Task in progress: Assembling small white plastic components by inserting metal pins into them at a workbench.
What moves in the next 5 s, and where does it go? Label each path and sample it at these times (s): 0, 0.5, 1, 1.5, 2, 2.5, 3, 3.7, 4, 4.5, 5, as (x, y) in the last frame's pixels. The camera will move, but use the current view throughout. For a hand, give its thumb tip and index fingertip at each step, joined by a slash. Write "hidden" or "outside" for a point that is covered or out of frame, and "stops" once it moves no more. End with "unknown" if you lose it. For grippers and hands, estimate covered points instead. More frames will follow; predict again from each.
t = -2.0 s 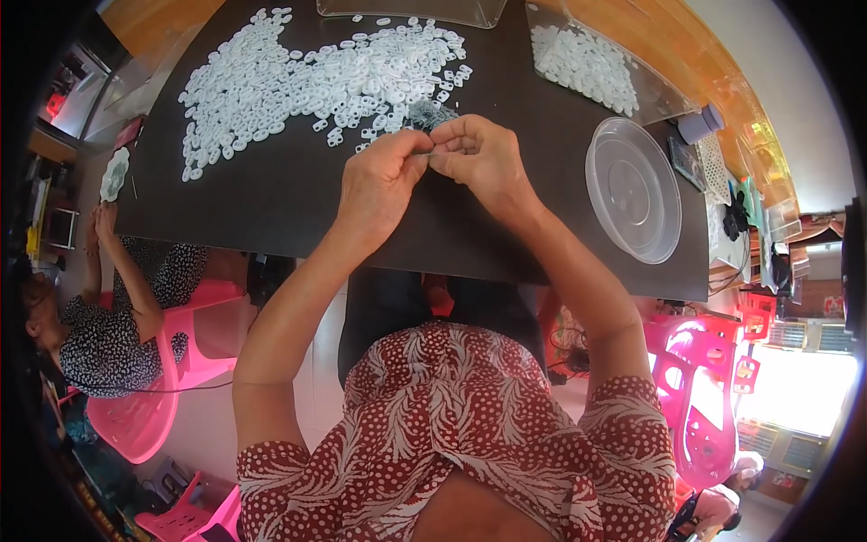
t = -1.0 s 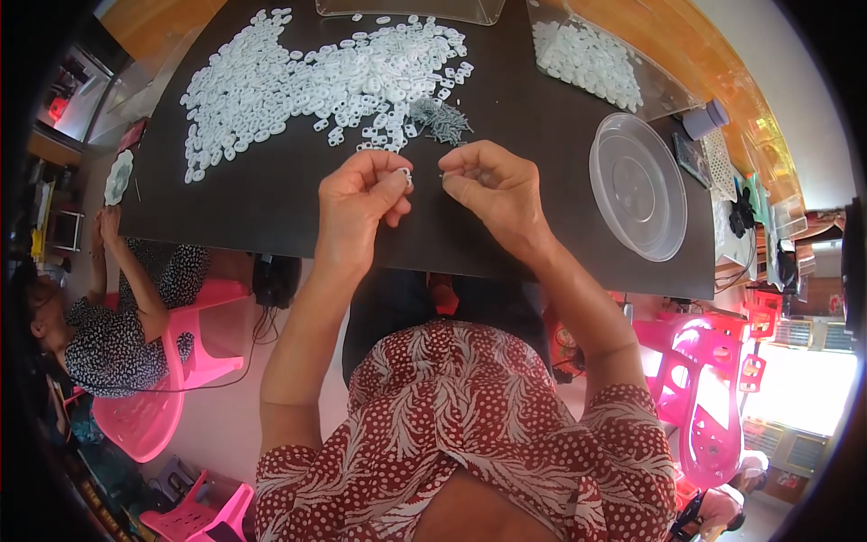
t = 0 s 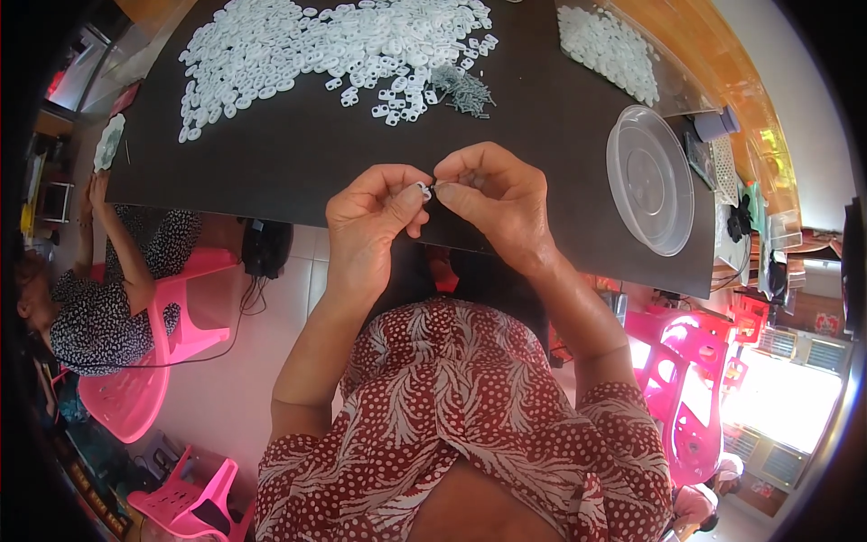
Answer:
white two-hole plastic insert: (423, 191) (423, 197) (422, 200) (420, 200) (417, 190) (419, 178) (422, 178) (420, 179) (421, 180) (416, 166) (420, 169)
small metal pin: (432, 186) (430, 191) (428, 197) (425, 194) (422, 185) (430, 174) (432, 174) (431, 176) (432, 176) (426, 160) (429, 163)
white oval plastic piece: hidden hidden hidden hidden hidden hidden hidden hidden (480, 16) (469, 119) (458, 159)
left hand: (420, 189)/(423, 177) (421, 193)/(425, 191) (421, 193)/(424, 191) (420, 196)/(421, 195) (414, 185)/(421, 183) (415, 175)/(421, 172) (414, 174)/(421, 168) (414, 177)/(423, 171) (415, 175)/(421, 171) (408, 162)/(417, 158) (409, 161)/(419, 160)

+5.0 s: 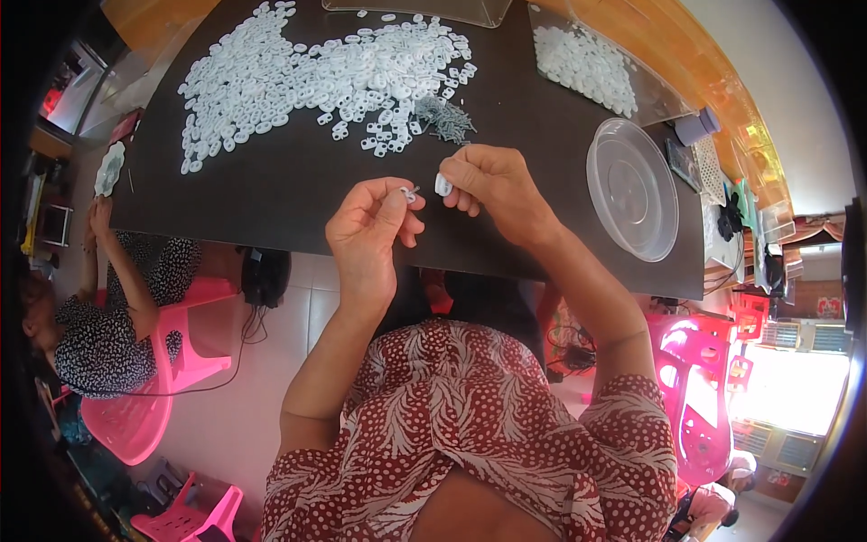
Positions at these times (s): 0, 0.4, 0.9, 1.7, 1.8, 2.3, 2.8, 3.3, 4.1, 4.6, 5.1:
white two-hole plastic insert: (408, 195) (413, 195) (410, 201) (412, 205) (412, 207) (412, 204) (408, 195) (413, 207) (407, 210) (409, 215) (414, 218)
white oval plastic piece: (443, 184) (448, 189) (653, 29) hidden hidden hidden hidden hidden hidden hidden hidden
white oval plastic shell: hidden hidden hidden hidden hidden (470, 50) (438, 151) (424, 184) (414, 193) (408, 201) (414, 208)
left hand: (398, 188)/(407, 187) (401, 186)/(410, 184) (402, 195)/(409, 194) (404, 203)/(410, 198) (403, 203)/(410, 198) (403, 202)/(409, 196) (397, 189)/(405, 186) (407, 205)/(411, 192) (405, 209)/(404, 190) stops
right hand: (447, 168)/(443, 183) (451, 169)/(450, 183) (657, 23)/(658, 27) (467, 47)/(467, 47) (467, 49)/(467, 46) (477, 52)/(476, 44) (450, 151)/(443, 143) (436, 183)/(428, 176) (428, 194)/(424, 184) (415, 222)/(416, 200) (419, 228)/(420, 203)

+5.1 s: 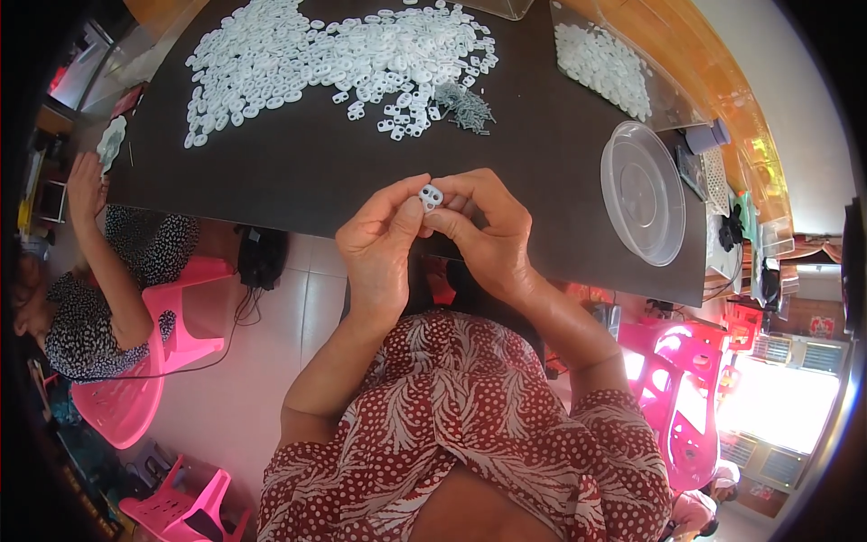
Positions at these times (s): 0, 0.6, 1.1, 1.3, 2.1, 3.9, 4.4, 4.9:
white oval plastic shell: (431, 195) (428, 201) (422, 204) (422, 206) (416, 210) hidden hidden hidden
white two-hole plastic insert: hidden hidden hidden hidden hidden hidden (394, 135) (383, 150)
left hand: (416, 200)/(423, 180) (418, 210)/(423, 184) (417, 215)/(418, 188) (416, 217)/(418, 189) (402, 216)/(407, 196) (396, 135)/(398, 128) (384, 138)/(391, 134) (375, 143)/(381, 143)
right hand: (433, 217)/(437, 190) (435, 220)/(434, 192) (431, 222)/(429, 195) (432, 223)/(430, 196) (419, 225)/(426, 197) (628, 47)/(633, 38) (656, 30)/(660, 23) (506, 125)/(507, 118)

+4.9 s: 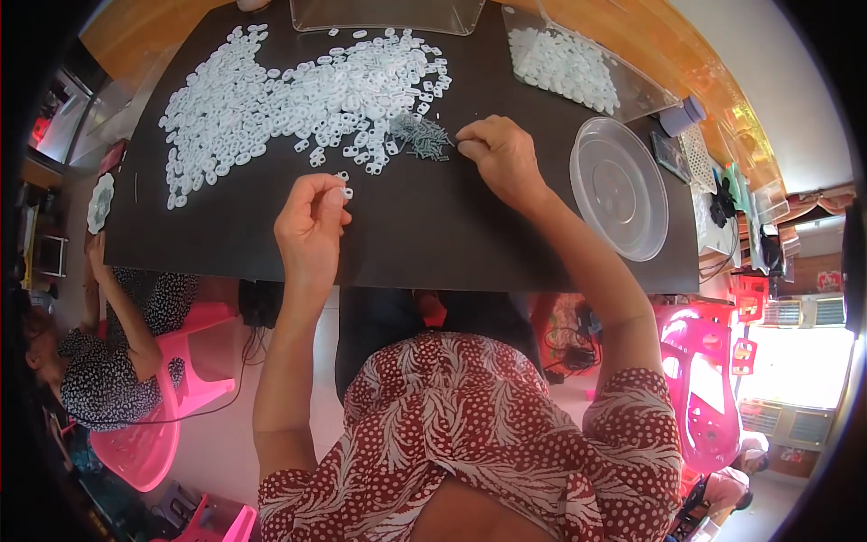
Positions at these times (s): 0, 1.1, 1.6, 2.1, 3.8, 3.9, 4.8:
white two-hole plastic insert: (345, 194) (382, 213) (383, 222) (387, 236) (371, 233) (370, 234) hidden
small metal pin: hidden (430, 179) (395, 223) (395, 232) (382, 227) (381, 227) (375, 233)
left hand: (337, 188)/(343, 187) (377, 208)/(382, 203) (380, 224)/(385, 208) (387, 238)/(383, 208) (370, 233)/(371, 214) (369, 234)/(370, 216) (367, 238)/(363, 227)
right hand: (465, 146)/(466, 139) (434, 185)/(432, 175) (406, 221)/(402, 207) (406, 228)/(402, 215) (396, 228)/(392, 220) stops

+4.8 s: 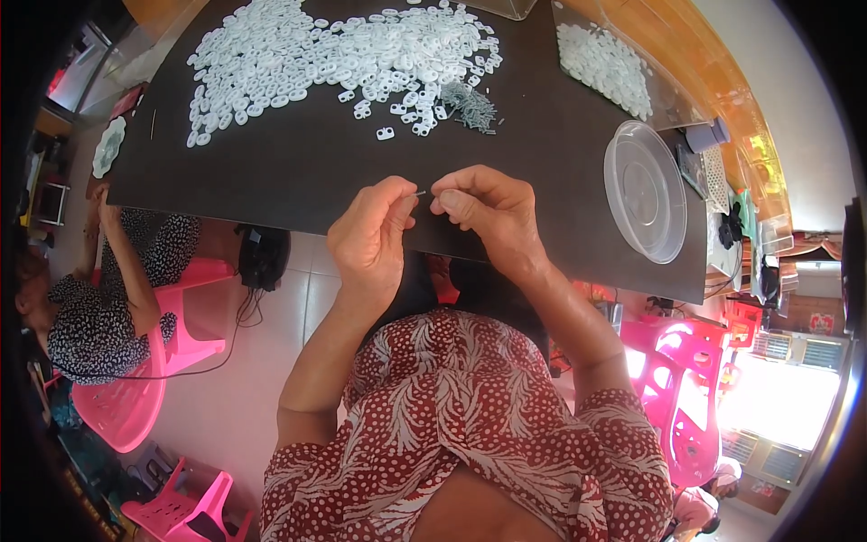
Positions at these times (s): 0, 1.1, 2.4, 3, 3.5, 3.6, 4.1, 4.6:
white two-hole plastic insert: hidden (416, 198) (407, 174) (406, 180) (401, 178) (398, 180) (401, 179) hidden
small metal pin: (420, 192) (426, 198) hidden (415, 173) (413, 175) (410, 177) (412, 176) hidden
left hand: (410, 197)/(408, 184) (414, 199)/(405, 170) (404, 176)/(403, 162) (395, 173)/(398, 162) stops
right hand: (446, 195)/(438, 187) (439, 196)/(435, 198) (463, 78)/(459, 74) (453, 154)/(447, 147) (459, 153)/(456, 145) (461, 147)/(459, 138) (443, 69)/(444, 61) (438, 67)/(444, 64)

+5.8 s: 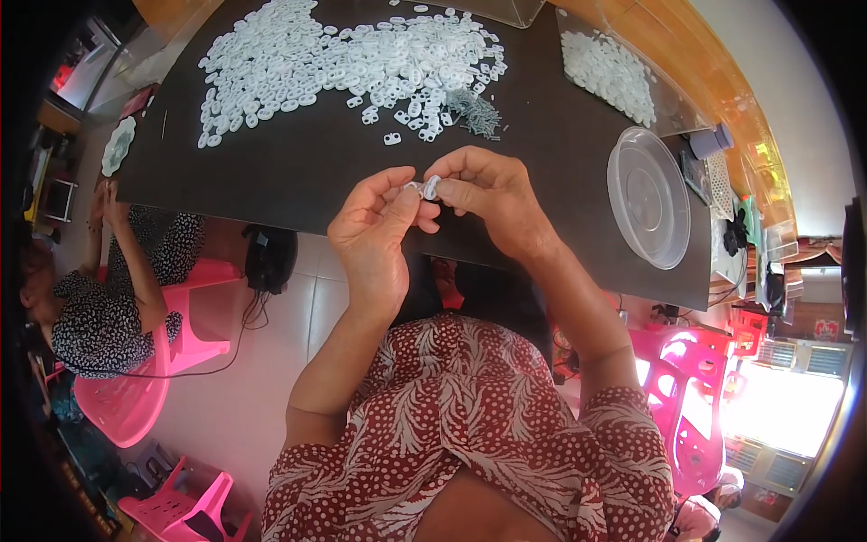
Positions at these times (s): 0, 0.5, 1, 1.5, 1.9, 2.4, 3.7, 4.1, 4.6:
white two-hole plastic insert: (412, 188) (412, 198) (412, 200) (415, 199) (421, 202) (427, 209) stops
left hand: (410, 188)/(411, 170) (410, 196)/(408, 177) (412, 198)/(407, 180) (413, 196)/(409, 179) (416, 196)/(414, 180) (417, 199)/(417, 177) (417, 201)/(418, 178) (417, 195)/(419, 179) (416, 205)/(422, 185)
right hand: (440, 185)/(431, 177) (442, 184)/(431, 178) (437, 186)/(430, 178) (435, 190)/(430, 187) (440, 192)/(435, 186) (448, 199)/(439, 189) (434, 215)/(433, 184) stops

